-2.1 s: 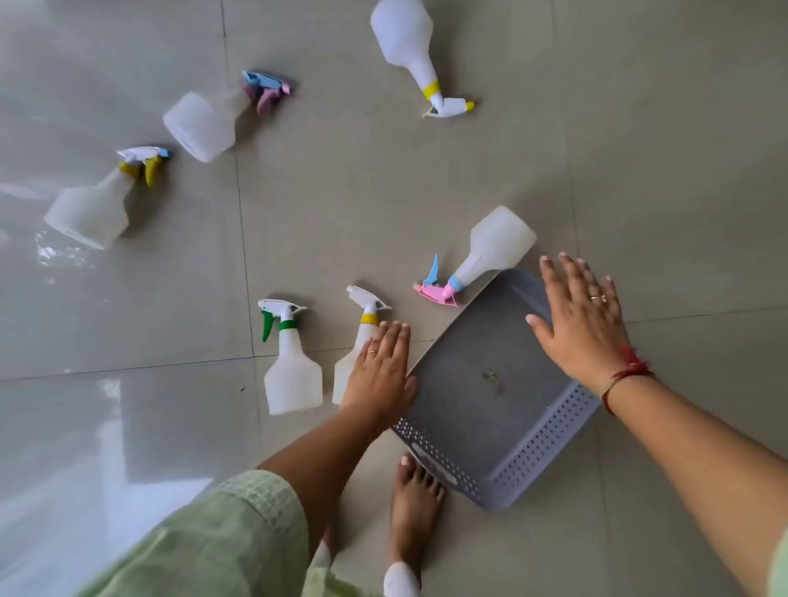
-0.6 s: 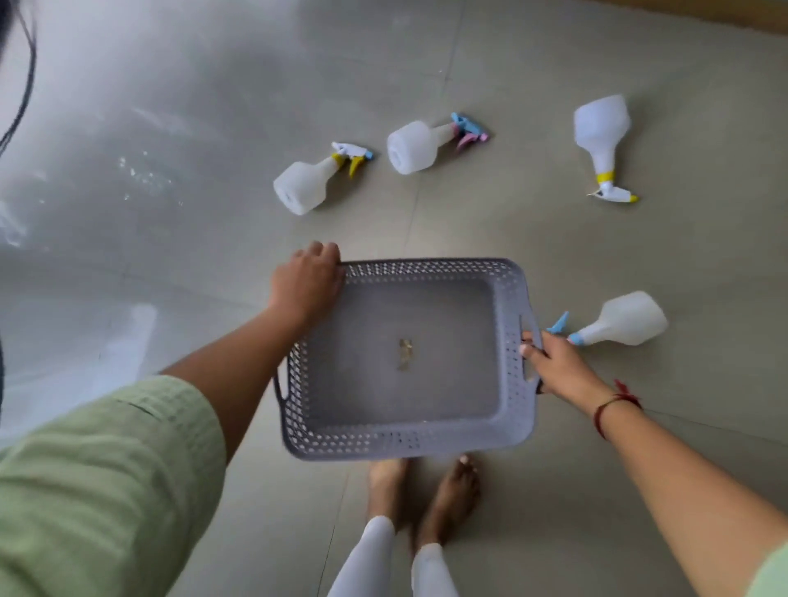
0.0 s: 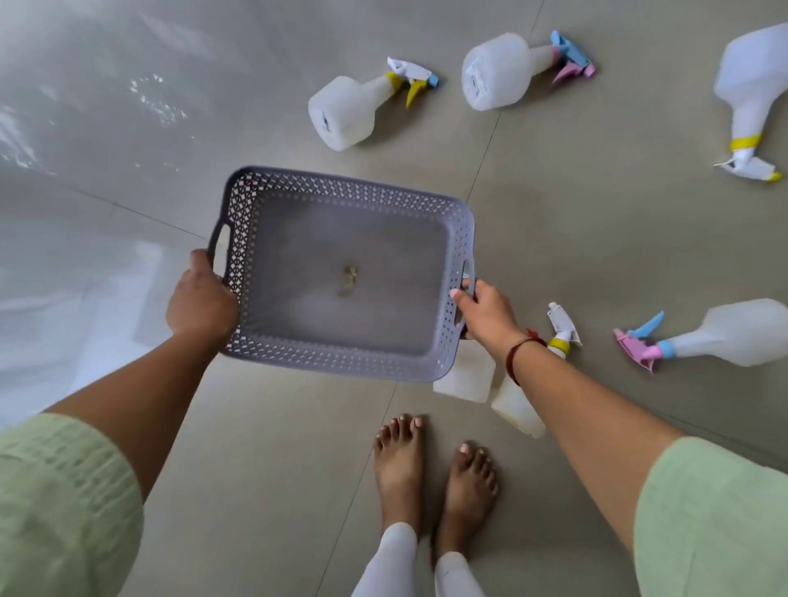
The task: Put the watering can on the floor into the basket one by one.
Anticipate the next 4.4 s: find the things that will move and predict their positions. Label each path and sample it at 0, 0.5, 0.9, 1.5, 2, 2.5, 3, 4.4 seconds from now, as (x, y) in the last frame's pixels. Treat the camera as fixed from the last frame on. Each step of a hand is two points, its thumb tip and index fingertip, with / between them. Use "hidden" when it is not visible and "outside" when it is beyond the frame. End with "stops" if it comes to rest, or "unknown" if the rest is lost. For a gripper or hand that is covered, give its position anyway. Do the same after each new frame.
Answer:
gray perforated plastic basket: (345, 275) (353, 271) (360, 273) (430, 278) (444, 274) stops
spray bottle with green trigger: (465, 369) (465, 369) (476, 354) (579, 296) (409, 286) (388, 308) (385, 297) (393, 306)
spray bottle with white nozzle and yellow collar: (532, 388) (532, 388) (532, 388) (532, 388) (532, 388) (532, 388) (532, 388) (539, 310)
left hand: (210, 282)/(204, 266) (238, 283)/(238, 267) (250, 284)/(249, 270) (318, 291)/(318, 272) (358, 227)/(357, 245) (386, 304)/(392, 281) (358, 281)/(368, 285) (536, 365)/(520, 296)
right hand: (454, 290)/(454, 295) (454, 291)/(457, 288) (470, 319)/(492, 311) (571, 250)/(650, 221) (398, 298)/(405, 255) (397, 326)/(383, 278) (597, 352)/(604, 334) (550, 277)/(606, 262)

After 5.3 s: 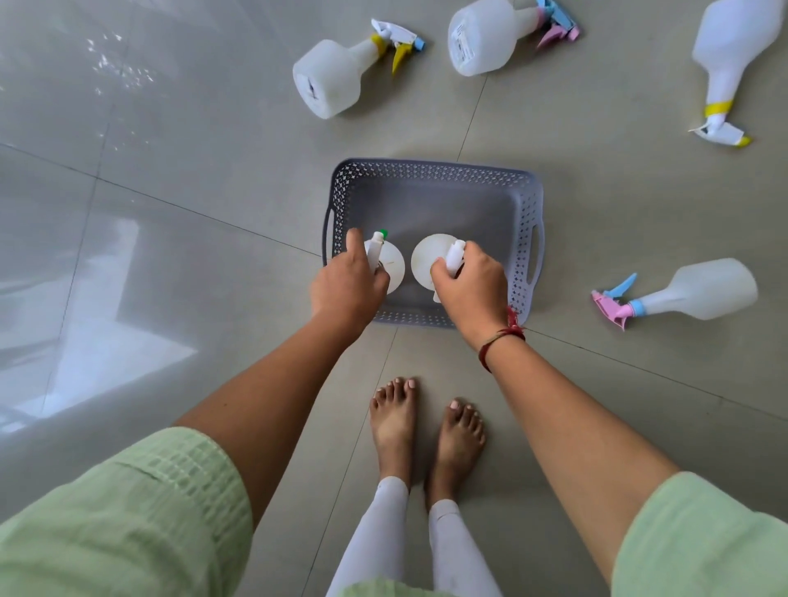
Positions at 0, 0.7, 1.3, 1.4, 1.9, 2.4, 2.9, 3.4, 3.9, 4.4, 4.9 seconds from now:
spray bottle with white nozzle and yellow collar: (438, 262) (427, 268) (427, 268) (427, 268) (427, 268) (427, 268) (437, 264) (440, 288) (433, 278) stops
spray bottle with pink head and blue trigger: (689, 293) (689, 293) (703, 296) (696, 294) (693, 286) (569, 252) (495, 289) (488, 291) (488, 301) stops
left hand: (376, 265)/(358, 243) (399, 267)/(363, 217) (651, 313)/(645, 265) (637, 318)/(635, 275) (583, 328)/(587, 296) (541, 289)/(531, 239) (434, 283)/(429, 265) (454, 298)/(423, 275) (502, 236)/(474, 190) (653, 140)/(630, 102) (670, 163)/(657, 137)
right hand: (445, 260)/(454, 266) (447, 248)/(474, 255) (644, 318)/(661, 303) (624, 330)/(645, 298) (652, 304)/(649, 277) (615, 275)/(623, 249) (518, 292)/(528, 291) (503, 280)/(527, 283) (608, 209)/(651, 198) outside (718, 147)/(763, 114)

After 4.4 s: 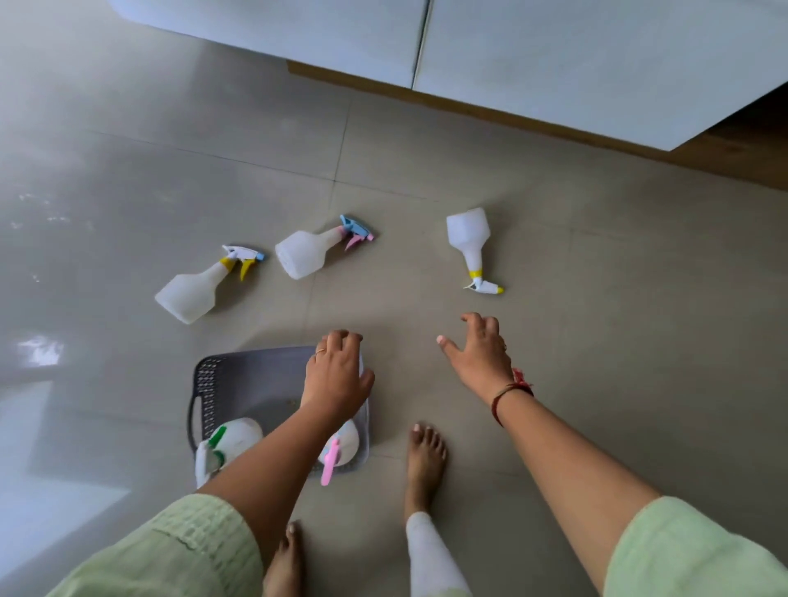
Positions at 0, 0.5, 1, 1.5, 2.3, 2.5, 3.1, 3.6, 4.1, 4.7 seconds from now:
spray bottle with yellow nozzle and collar: (470, 243) (470, 243) (461, 249) (365, 327) (327, 382) (330, 380) (334, 387) stops
spray bottle with blue head and pink trigger: (314, 249) (314, 249) (314, 249) (314, 249) (314, 249) (314, 249) (314, 249) (314, 249) (304, 243) (236, 324)
left hand: (367, 364)/(357, 335) (431, 333)/(424, 313) (411, 323)/(406, 309) (383, 364)/(369, 325) (315, 406)/(326, 391) (313, 404)/(325, 390) (294, 384)/(297, 377) (289, 296)/(283, 281) (290, 283)/(259, 253) (242, 309)/(239, 302)
right hand: (440, 338)/(461, 321) (468, 311)/(492, 284) (455, 297)/(473, 291) (376, 380)/(392, 375) (322, 393)/(329, 390) (325, 387)/(334, 386) (307, 354)/(330, 363) (306, 258)/(326, 265) (287, 233)/(300, 247) (246, 358)/(224, 315)

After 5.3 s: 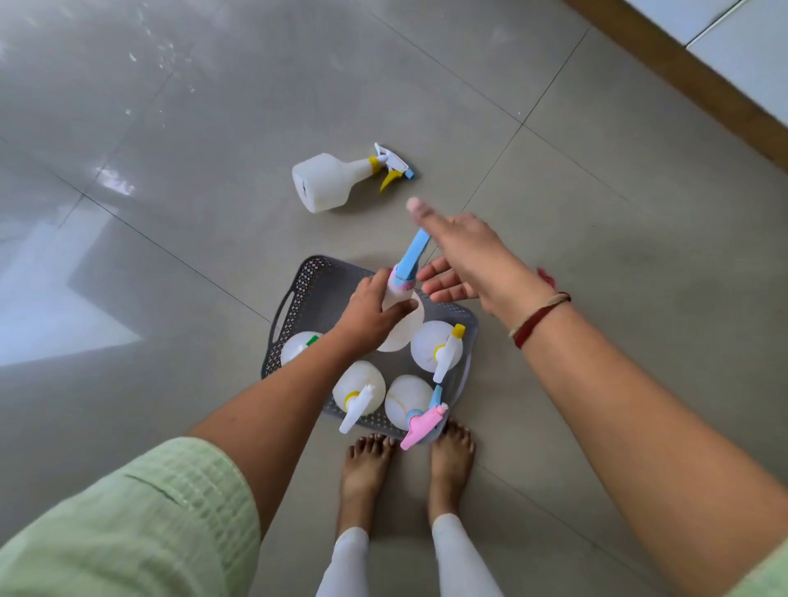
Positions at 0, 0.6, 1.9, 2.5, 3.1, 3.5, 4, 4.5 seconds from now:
spray bottle with blue head and pink trigger: (400, 308) (378, 324) stops
spray bottle with yellow trigger and blue nozzle: (337, 179) (337, 179) (337, 179) (339, 177) (330, 224) (305, 251) (320, 304) (319, 307)
left hand: (414, 302)/(402, 285) (366, 350)/(381, 312) (337, 220)/(303, 155) (336, 218)/(305, 164) (333, 280)/(273, 223) (294, 343)/(256, 271) (293, 344)/(279, 287) (298, 340)/(307, 292)
right hand: (412, 199)/(421, 241) (378, 317)/(397, 298) (353, 171)/(380, 173) (395, 151)/(378, 186) (350, 94)/(361, 166) (273, 178)/(290, 201) (288, 299)/(301, 279) (299, 314)/(297, 306)

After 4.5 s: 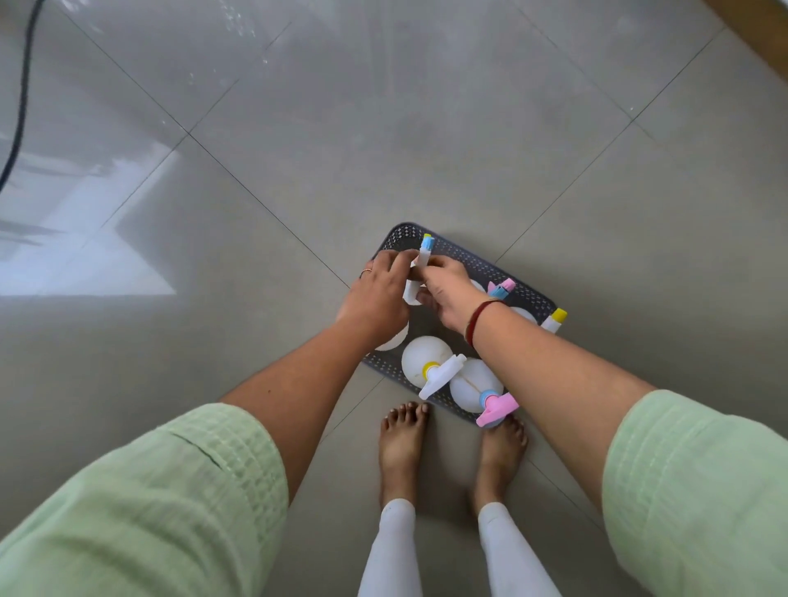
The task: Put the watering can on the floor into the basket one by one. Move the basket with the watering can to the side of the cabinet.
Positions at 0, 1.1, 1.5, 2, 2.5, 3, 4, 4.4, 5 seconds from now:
spray bottle with white nozzle and yellow collar: (430, 366) (430, 366) (430, 366) (430, 366) (442, 369) (452, 372) stops
spray bottle with pink head and blue trigger: (480, 389) (480, 389) (480, 389) (480, 389) (479, 388) (485, 392) (675, 361) stops
spray bottle with yellow nozzle and collar: (527, 321) (527, 321) (528, 335) (526, 336) (534, 340) stops
spray bottle with blue head and pink trigger: (488, 292) (475, 304) (484, 309) stops
left hand: (397, 299)/(411, 253) (426, 269)/(411, 264) (505, 325)/(484, 289) (486, 323)/(473, 293) (448, 384)/(440, 331) (463, 376)/(445, 326) (381, 281)/(355, 269) (374, 296)/(357, 285) (374, 302)/(378, 297)
right hand: (400, 274)/(402, 264) (492, 283)/(491, 311) (565, 311)/(578, 357) (544, 327)/(535, 350) (503, 396)/(484, 424) (519, 384)/(505, 431) (586, 382)/(571, 400) (514, 378)/(516, 376) (534, 392)/(530, 388)

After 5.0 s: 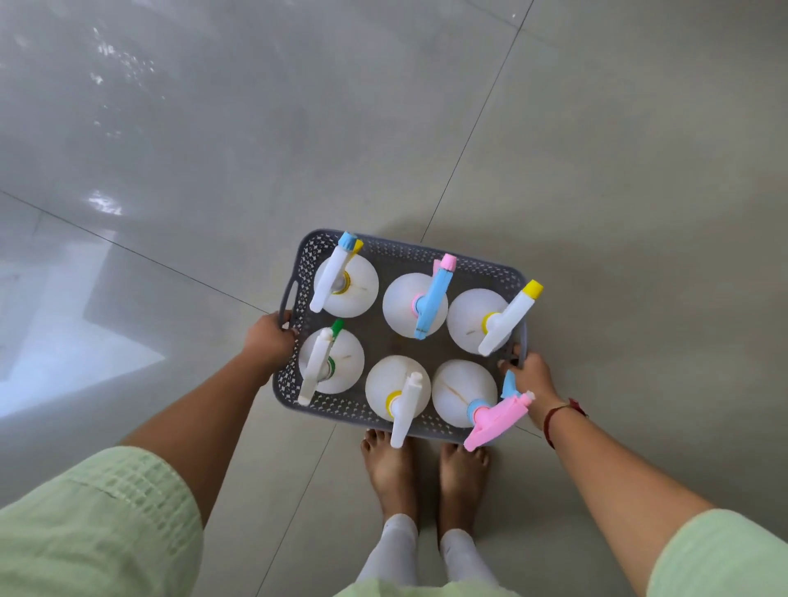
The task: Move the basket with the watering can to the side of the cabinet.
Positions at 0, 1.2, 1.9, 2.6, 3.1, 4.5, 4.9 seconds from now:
gray perforated plastic basket: (400, 336) hidden hidden hidden hidden (673, 167) (645, 190)

